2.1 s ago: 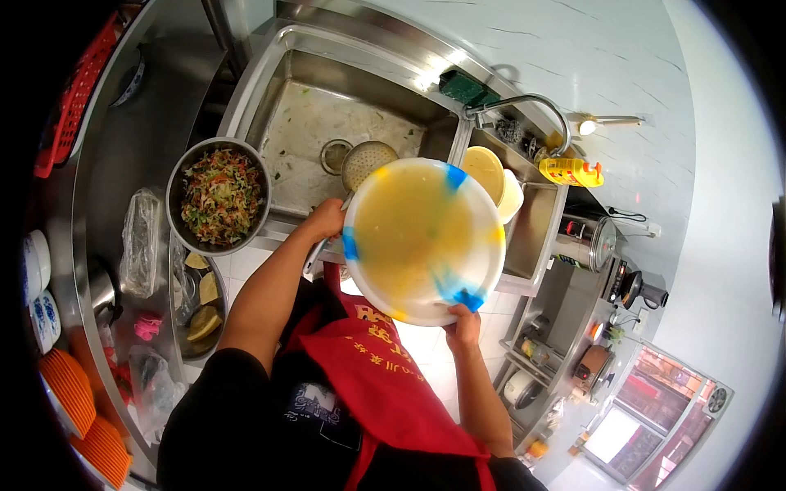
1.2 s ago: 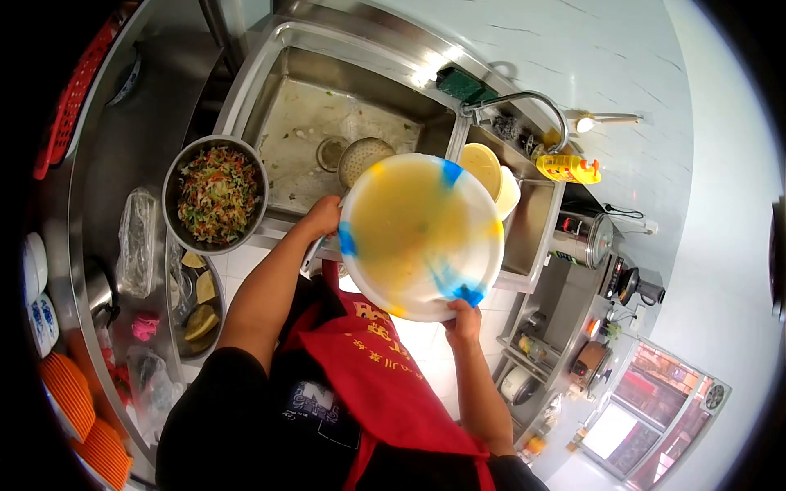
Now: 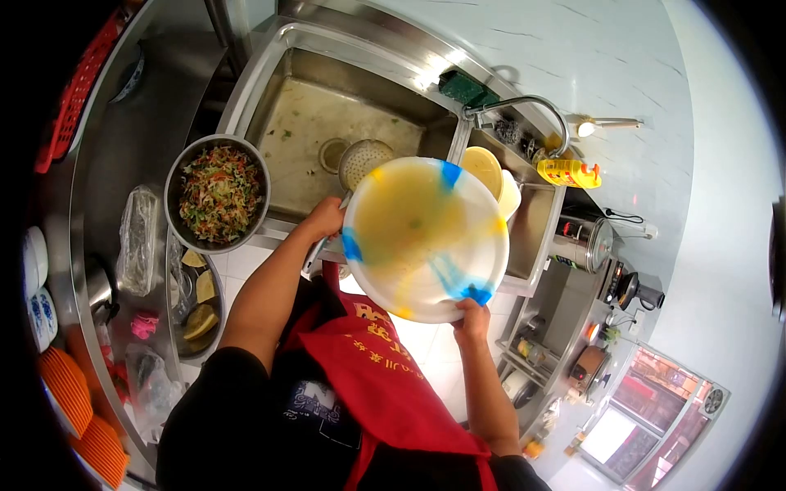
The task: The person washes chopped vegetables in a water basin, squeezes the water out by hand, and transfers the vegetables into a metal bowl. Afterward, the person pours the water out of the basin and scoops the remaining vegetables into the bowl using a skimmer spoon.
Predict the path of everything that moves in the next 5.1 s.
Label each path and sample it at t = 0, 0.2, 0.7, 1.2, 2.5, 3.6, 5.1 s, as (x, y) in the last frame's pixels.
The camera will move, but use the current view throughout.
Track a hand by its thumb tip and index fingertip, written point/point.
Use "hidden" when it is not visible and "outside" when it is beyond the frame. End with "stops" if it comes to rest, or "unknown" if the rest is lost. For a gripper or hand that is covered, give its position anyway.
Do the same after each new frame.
white plastic basin with blue and yellow streaks: (426, 239) (428, 241) (433, 244) (440, 246) (459, 239) (470, 229) (504, 155)
metal skimmer spoon: (365, 167) (366, 167) (370, 169) (374, 174) (378, 182) (378, 183) (396, 170)
handful of chopped vegetables: hidden hidden hidden hidden (421, 231) (428, 228) (402, 169)
left hand: (352, 208)/(346, 219) (352, 207)/(345, 218) (354, 210)/(346, 218) (354, 216)/(347, 223) (361, 222)/(352, 229) (360, 222)/(352, 229) (381, 212)/(372, 223)
right hand: (460, 303)/(465, 288) (462, 305)/(468, 287) (471, 305)/(473, 292) (480, 305)/(482, 295) (503, 289)/(503, 279) (521, 271)/(520, 261) (580, 257)/(621, 220)

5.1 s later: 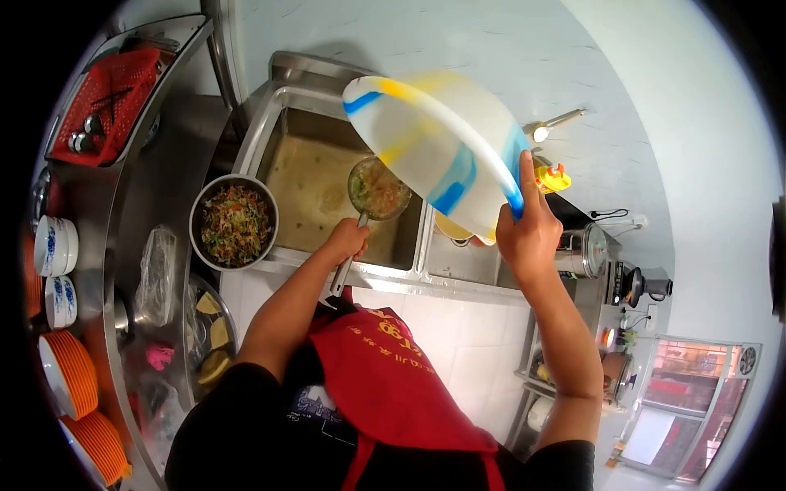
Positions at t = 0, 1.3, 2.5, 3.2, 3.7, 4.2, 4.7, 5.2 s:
white plastic basin with blue and yellow streaks: (442, 147) (581, 285) (559, 256) stops
metal skimmer spoon: (377, 191) (400, 194) (377, 174) (354, 184) (370, 167) (378, 163) (386, 166) (382, 157)
handful of chopped vegetables: (382, 190) (403, 194) (380, 173) (357, 184) (365, 167) (382, 172) (401, 173) hidden
left hand: (369, 227)/(364, 238) (388, 230)/(383, 243) (364, 215)/(364, 230) (336, 227)/(335, 243) (365, 217)/(364, 234) (369, 212)/(367, 229) (369, 211)/(366, 228) (368, 205)/(362, 220)
right hand: (518, 202)/(529, 154) (540, 314)/(539, 315) (532, 321)/(514, 323) (423, 236)/(422, 237) (355, 188)/(350, 159) (369, 207)/(354, 178) (383, 216)/(384, 204) (371, 194)/(379, 191)

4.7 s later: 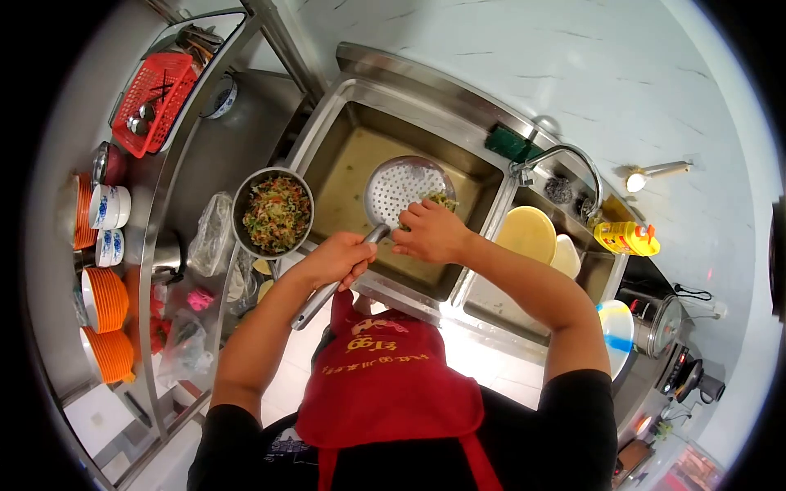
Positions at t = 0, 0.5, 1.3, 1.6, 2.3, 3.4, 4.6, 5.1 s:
metal skimmer spoon: (409, 196) (405, 186) (394, 188) (399, 181) (410, 189) (411, 198) (414, 192) (402, 191)
handful of chopped vegetables: (432, 205) hidden hidden (404, 203) hidden hidden hidden hidden
right hand: (398, 252)/(405, 237) (392, 223)/(406, 220) (390, 221)/(400, 207) (390, 214)/(397, 183) (400, 217)/(411, 220) (397, 223)/(411, 224) (400, 228)/(416, 235) (395, 217)/(409, 226)

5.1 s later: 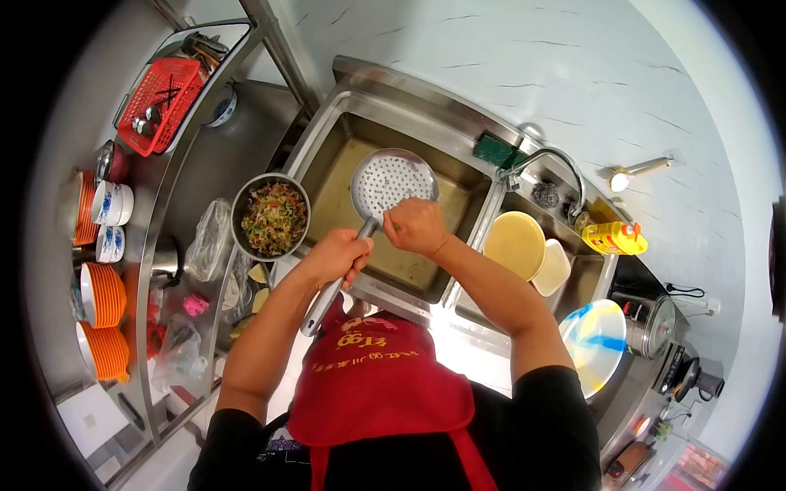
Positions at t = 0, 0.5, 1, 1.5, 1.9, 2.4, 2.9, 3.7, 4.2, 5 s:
metal skimmer spoon: (393, 190) (387, 197) (381, 189) (389, 193) (386, 193) (384, 194) (380, 175) (373, 195) (368, 206) (356, 213)
handful of chopped vegetables: hidden hidden hidden hidden hidden hidden hidden (416, 192) (268, 207) hidden
left hand: (372, 241)/(366, 256) (368, 248)/(362, 261) (362, 247)/(356, 262) (367, 247)/(362, 261) (365, 241)/(360, 256) (364, 237)/(358, 253) (359, 234)/(351, 250) (364, 246)/(360, 257) (364, 256)/(361, 267) (353, 247)/(351, 266)
right hand: (387, 216)/(400, 224) (382, 225)/(396, 227) (376, 241)/(377, 212) (384, 226)/(403, 230) (383, 212)/(401, 221) (381, 208)/(400, 217) (373, 208)/(394, 214) (427, 167)/(409, 175) (266, 211)/(275, 209) (253, 206)/(256, 194)

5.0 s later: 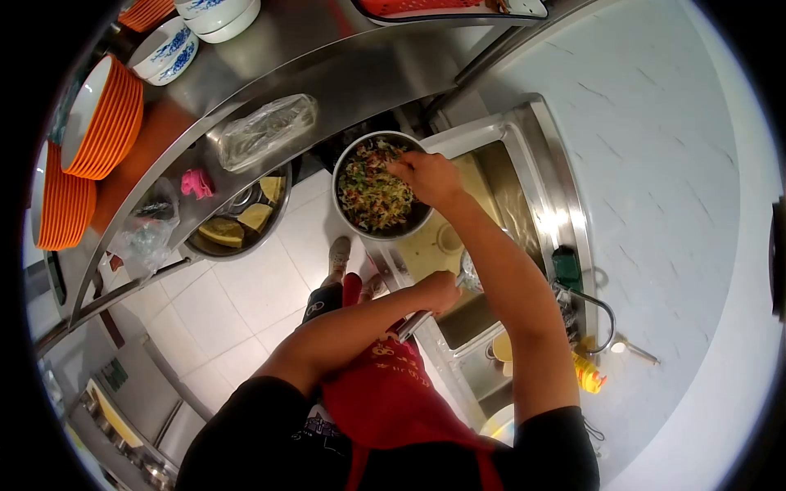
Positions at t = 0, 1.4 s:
left hand: (461, 290)/(444, 302) (465, 280)/(455, 288)
right hand: (400, 175)/(408, 163) (542, 276)/(536, 270)

